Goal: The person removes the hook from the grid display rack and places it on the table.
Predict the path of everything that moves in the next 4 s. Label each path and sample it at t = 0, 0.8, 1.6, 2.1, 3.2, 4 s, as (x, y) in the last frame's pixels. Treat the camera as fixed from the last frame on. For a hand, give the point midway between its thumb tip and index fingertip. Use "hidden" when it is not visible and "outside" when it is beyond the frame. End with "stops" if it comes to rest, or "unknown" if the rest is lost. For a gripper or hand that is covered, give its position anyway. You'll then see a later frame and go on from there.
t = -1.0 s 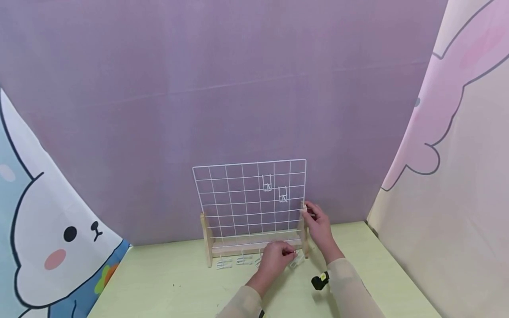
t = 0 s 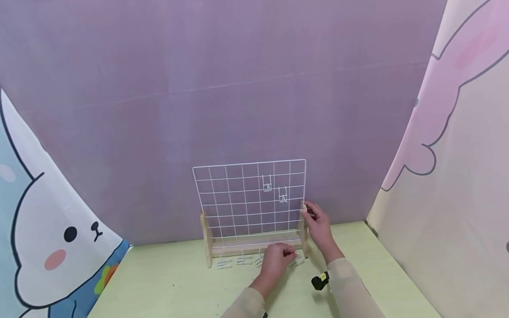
left hand: (295, 255) (294, 254) (291, 248) (283, 238) (267, 200) (268, 190)

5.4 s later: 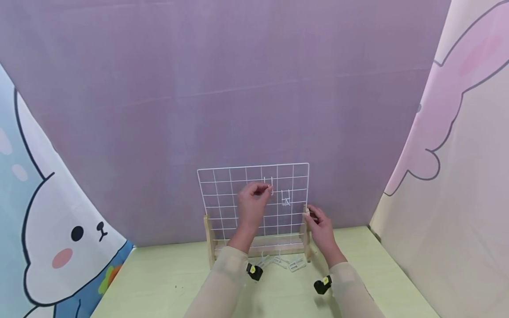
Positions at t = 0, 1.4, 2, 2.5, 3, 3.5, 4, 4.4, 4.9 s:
white wire hook: (269, 186) (264, 191) (259, 202) (257, 212) (252, 223) (249, 227) (247, 234) (247, 242) (244, 251)
left hand: (269, 188) (259, 192) (253, 204) (251, 213) (246, 222) (243, 226) (240, 234) (240, 241) (238, 249)

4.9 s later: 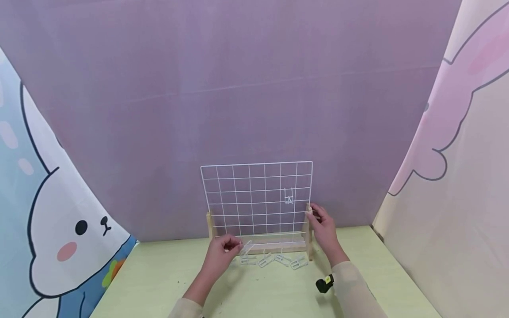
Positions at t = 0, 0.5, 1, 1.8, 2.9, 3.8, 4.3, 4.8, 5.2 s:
white wire hook: (247, 248) (244, 257) (241, 260) (235, 268) stops
left hand: (240, 246) (238, 255) (236, 258) (234, 262) (233, 265) (232, 266) (234, 265) (236, 257) (245, 246)

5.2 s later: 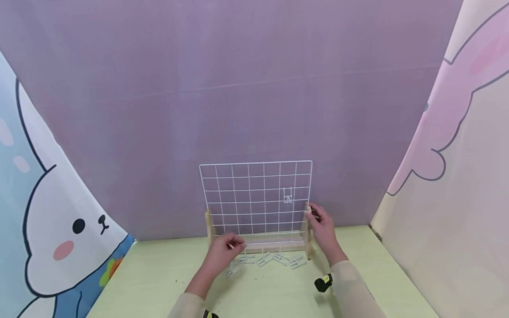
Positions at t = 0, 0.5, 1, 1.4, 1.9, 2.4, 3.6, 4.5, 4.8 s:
left hand: (244, 245) (259, 231) (271, 218) (277, 211) (286, 205) (291, 203) (287, 197) (280, 199) (278, 202)

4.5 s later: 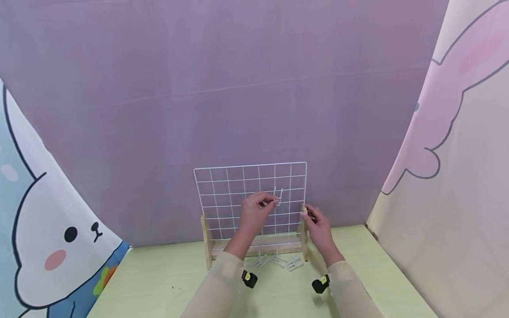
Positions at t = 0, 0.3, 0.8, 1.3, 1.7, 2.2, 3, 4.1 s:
white wire hook: (278, 197) (276, 199) (270, 209) (262, 220) (257, 229) (256, 236) (255, 243) (251, 261)
left hand: (276, 201) (273, 204) (265, 213) (257, 223) (252, 233) (250, 239) (248, 243) (246, 257)

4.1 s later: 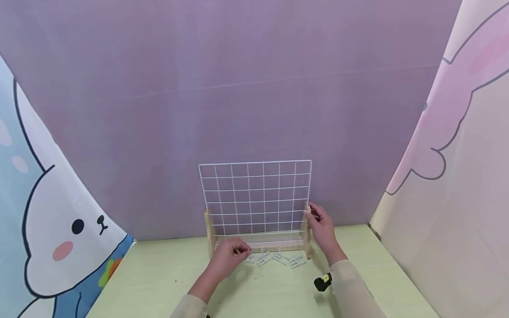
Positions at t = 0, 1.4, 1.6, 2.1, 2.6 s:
white wire hook: (254, 257) (253, 270) stops

